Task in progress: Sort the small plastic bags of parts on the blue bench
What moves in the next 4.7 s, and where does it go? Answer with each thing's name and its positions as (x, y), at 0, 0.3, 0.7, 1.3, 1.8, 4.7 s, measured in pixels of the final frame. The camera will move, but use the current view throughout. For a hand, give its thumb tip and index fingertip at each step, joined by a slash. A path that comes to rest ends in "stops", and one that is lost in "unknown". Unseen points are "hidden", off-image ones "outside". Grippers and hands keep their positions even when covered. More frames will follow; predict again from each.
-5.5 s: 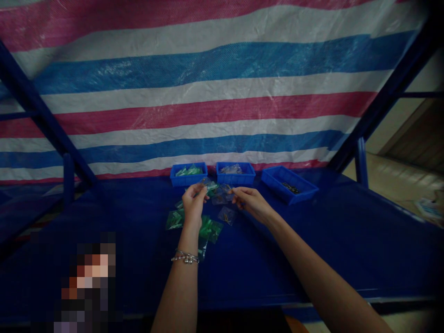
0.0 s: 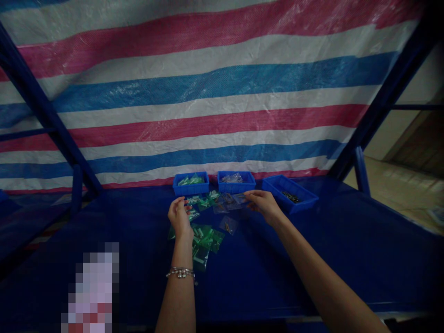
small clear plastic bag of parts: (238, 199) (244, 172) hidden hidden hidden hidden
small clear plastic bag of parts: (228, 225) (228, 225) (228, 225) (227, 224) (227, 223) (231, 205)
left hand: (184, 200)/(184, 199) (184, 201)/(185, 199) (192, 201)/(192, 200) (198, 203)/(199, 202) (207, 208)/(209, 206) unknown
right hand: (246, 196)/(244, 195) (240, 179)/(240, 172) (236, 202)/(233, 199) (227, 227)/(227, 216) (228, 228)/(226, 214) (235, 206)/(235, 199)

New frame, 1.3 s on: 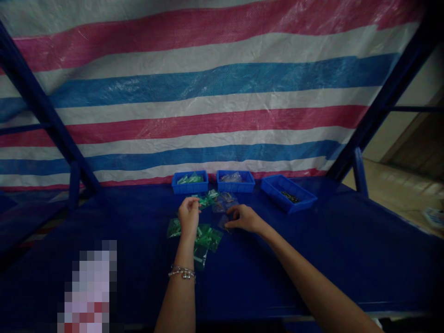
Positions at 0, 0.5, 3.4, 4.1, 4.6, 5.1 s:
small clear plastic bag of parts: (226, 223) (226, 222) (230, 203) (233, 206) (236, 213) (235, 204)
left hand: (197, 201)/(198, 201) (206, 206)/(209, 205) unknown
right hand: (226, 226)/(226, 215) (227, 227)/(225, 213) (234, 205)/(234, 198) (233, 207)/(234, 203) (234, 208)/(236, 213) (233, 210)/(238, 212)

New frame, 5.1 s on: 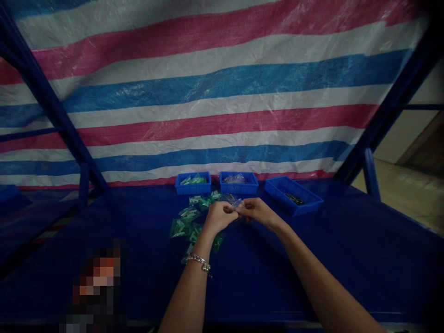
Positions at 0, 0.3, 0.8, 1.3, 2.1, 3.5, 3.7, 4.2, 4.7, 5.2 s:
left hand: (237, 214)/(236, 216) (237, 205)/(237, 209) (234, 208)/(235, 212) (228, 197)/(232, 214) (231, 201)/(228, 205) (230, 199)/(230, 210) (231, 198)/(234, 208) (234, 204)/(234, 206) (227, 199)/(226, 199) (227, 204)/(228, 202)
right hand: (235, 212)/(239, 214) (236, 203)/(237, 206) (235, 205)/(235, 204) (238, 201)/(239, 201) (236, 211)/(232, 199) (237, 204)/(236, 201) (237, 205)/(236, 203) (237, 205)/(234, 200) (241, 195)/(237, 202) (243, 195)/(236, 213)

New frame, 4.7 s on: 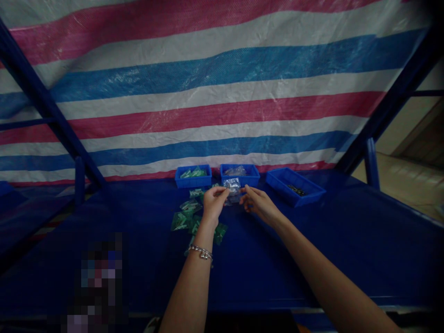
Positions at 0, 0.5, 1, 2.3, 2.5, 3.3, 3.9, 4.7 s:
small clear plastic bag of parts: (232, 191) (236, 193) (236, 197) (235, 193) (237, 194) (238, 196) (236, 194) (239, 200)
left hand: (230, 190)/(228, 191) (230, 196)/(231, 193) (231, 199)/(237, 195) (230, 193)/(230, 193) (230, 194)/(231, 192) (236, 194)/(234, 194) (235, 197)/(235, 201) (237, 200)/(238, 205)
right hand: (244, 185)/(239, 193) (246, 186)/(239, 204) (240, 193)/(237, 201) (241, 190)/(241, 197) (244, 188)/(242, 199) (240, 196)/(240, 198) stops

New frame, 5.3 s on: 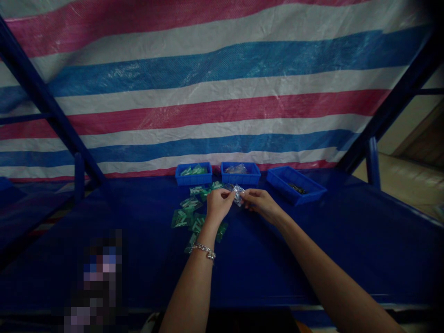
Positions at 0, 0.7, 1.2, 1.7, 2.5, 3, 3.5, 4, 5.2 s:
small clear plastic bag of parts: (238, 195) (237, 195) (237, 193) (237, 169) hidden hidden hidden hidden hidden
left hand: (235, 193)/(235, 197) (233, 192)/(234, 196) (219, 188)/(219, 189) (214, 186)/(213, 185) (226, 206)/(229, 206) (228, 203)/(228, 202) (229, 201)/(230, 204) (225, 196)/(226, 188) (230, 192)/(231, 194)
right hand: (240, 194)/(243, 199) (239, 194)/(242, 199) (247, 189)/(247, 191) (250, 173)/(248, 173) (241, 196)/(239, 196) (240, 196)/(238, 198) (240, 196)/(237, 199) (235, 193)/(231, 193) (236, 195)/(236, 200)

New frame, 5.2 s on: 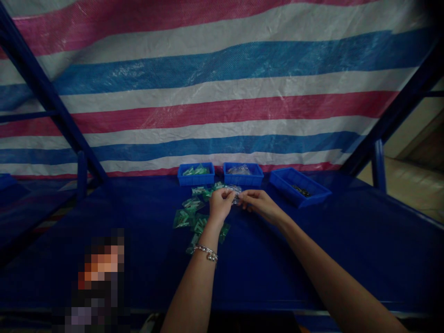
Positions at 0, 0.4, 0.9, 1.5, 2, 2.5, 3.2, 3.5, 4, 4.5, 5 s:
left hand: (234, 193)/(235, 194) (239, 196)/(240, 198) (238, 196)/(238, 197) (239, 196)/(240, 197) (235, 192)/(236, 195) (239, 193)/(239, 196) (238, 195)/(239, 196) (238, 195)/(239, 197) (240, 193)/(240, 196) (226, 182)/(237, 202) (242, 194)/(243, 197)
right hand: (240, 196)/(240, 201) (240, 196)/(242, 201) (240, 196)/(241, 200) (242, 197)/(244, 198) (240, 195)/(240, 199) (241, 196)/(245, 200) (241, 196)/(240, 195) (241, 197)/(239, 197) (244, 194)/(245, 195) (244, 193)/(246, 192) (244, 195)/(244, 191)

